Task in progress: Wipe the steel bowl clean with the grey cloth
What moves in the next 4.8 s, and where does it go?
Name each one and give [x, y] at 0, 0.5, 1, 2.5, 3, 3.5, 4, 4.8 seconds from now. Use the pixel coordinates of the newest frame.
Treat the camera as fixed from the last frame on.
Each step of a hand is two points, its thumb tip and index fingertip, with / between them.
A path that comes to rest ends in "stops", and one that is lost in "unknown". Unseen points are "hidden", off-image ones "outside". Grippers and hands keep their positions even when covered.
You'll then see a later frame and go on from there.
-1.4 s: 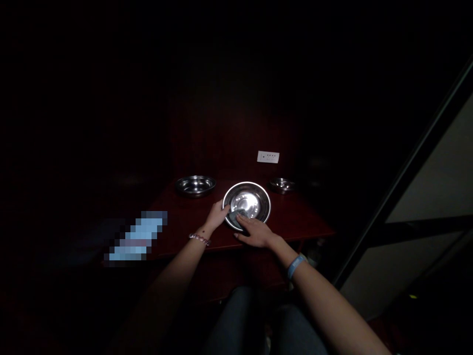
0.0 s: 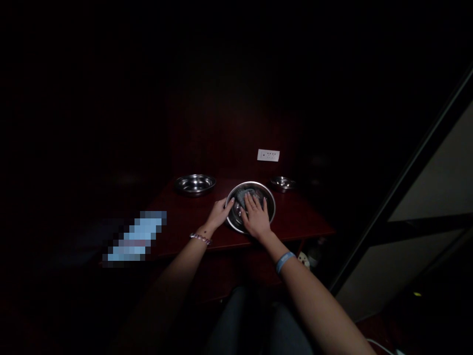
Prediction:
large steel bowl: [251, 207] [248, 206] [249, 205] [244, 199] stops
grey cloth: [248, 199] [237, 214] [253, 218] [246, 212] [245, 209] [249, 206] stops
right hand: [241, 210]/[243, 196] [232, 224]/[234, 218] [247, 222]/[255, 224] [236, 221]/[247, 209] [239, 219]/[241, 206] [245, 216]/[248, 202] stops

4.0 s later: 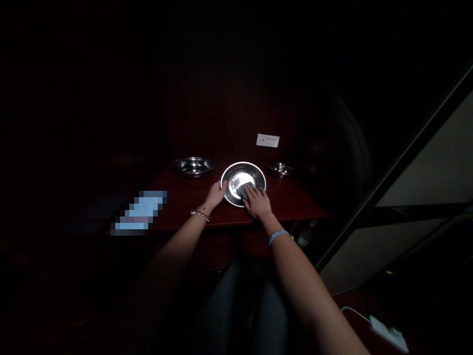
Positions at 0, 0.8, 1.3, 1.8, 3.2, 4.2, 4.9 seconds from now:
grey cloth: [247, 190] [247, 191] [248, 192] [249, 192] [245, 191] [239, 196] [236, 195]
right hand: [243, 200]/[245, 188] [242, 200]/[245, 187] [244, 199]/[243, 188] [245, 199]/[245, 188] [239, 200]/[241, 188] [233, 207]/[236, 193] [234, 203]/[234, 192]

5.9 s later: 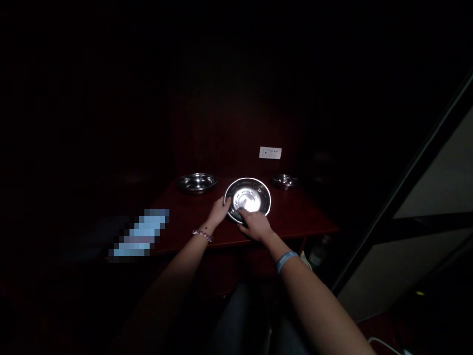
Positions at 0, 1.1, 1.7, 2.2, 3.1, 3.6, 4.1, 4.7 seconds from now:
grey cloth: [239, 214] [242, 216] [243, 214] [259, 209] [249, 216] [249, 213] [255, 212] [250, 215]
left hand: [232, 199]/[233, 200] [239, 201]/[236, 191] [239, 205]/[237, 196] [238, 205]/[236, 194] [245, 211]/[236, 195] [240, 206]/[235, 191] [236, 198]/[236, 193] [244, 211]/[240, 195]
right hand: [239, 226]/[238, 211] [236, 228]/[240, 211] [239, 227]/[241, 210] [254, 217]/[254, 206] [242, 224]/[246, 210] [246, 225]/[246, 211] [249, 221]/[253, 209] [241, 225]/[246, 210]

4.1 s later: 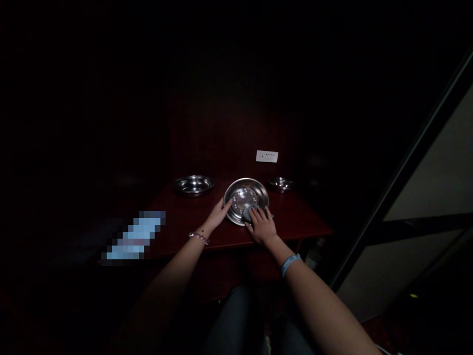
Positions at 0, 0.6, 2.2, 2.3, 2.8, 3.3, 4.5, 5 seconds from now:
grey cloth: [251, 213] [247, 216] [246, 216] [243, 215] [254, 210] [258, 204] [240, 217] [241, 216]
left hand: [234, 200]/[233, 195] [241, 212]/[237, 196] [243, 212]/[240, 198] [242, 211]/[241, 200] [235, 203]/[235, 198] [235, 203]/[234, 196] [233, 203]/[231, 196] [235, 205]/[230, 195]
right hand: [246, 222]/[250, 210] [237, 226]/[243, 211] [237, 227]/[233, 218] [235, 227]/[231, 219] [250, 219]/[248, 210] [252, 214]/[254, 202] [232, 231]/[233, 213] [231, 231]/[235, 212]

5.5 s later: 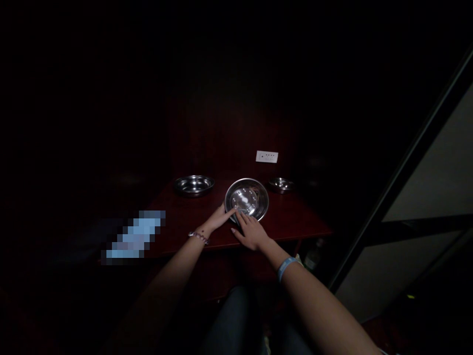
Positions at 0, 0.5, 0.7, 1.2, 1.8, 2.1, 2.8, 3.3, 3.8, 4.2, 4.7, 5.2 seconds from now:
grey cloth: [241, 216] [249, 214] [252, 212] [248, 217] [238, 216] [239, 218] [253, 210] [242, 217] [241, 217] [244, 217] [250, 213] [254, 210]
left hand: [237, 208]/[236, 199] [233, 204]/[229, 193] [233, 202]/[231, 193] [231, 200]/[231, 194] [232, 203]/[230, 193] stops
right hand: [232, 230]/[236, 211] [242, 225]/[243, 213] [247, 223]/[247, 212] [238, 227]/[240, 215] [229, 231]/[233, 214] [233, 230]/[234, 215] [245, 224]/[249, 210] [231, 230]/[237, 215] [233, 232]/[236, 215] [235, 230]/[239, 216] [242, 227]/[246, 214] [246, 224]/[249, 209]

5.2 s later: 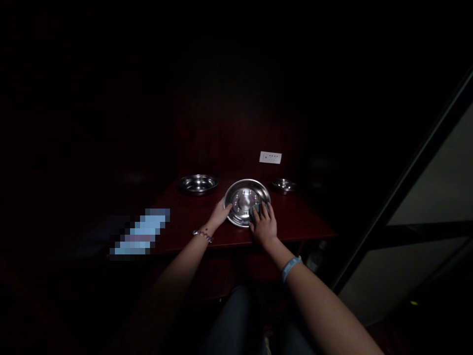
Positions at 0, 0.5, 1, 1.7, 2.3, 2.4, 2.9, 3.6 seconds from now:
grey cloth: [257, 210] [254, 212] [245, 217] [241, 217] [248, 218] [251, 217] [258, 209] [252, 216]
right hand: [249, 224]/[253, 209] [244, 226]/[251, 211] [234, 232]/[239, 215] [231, 234]/[235, 215] [237, 230]/[242, 216] [240, 228]/[245, 216] [250, 222]/[254, 209] [240, 228]/[246, 215]

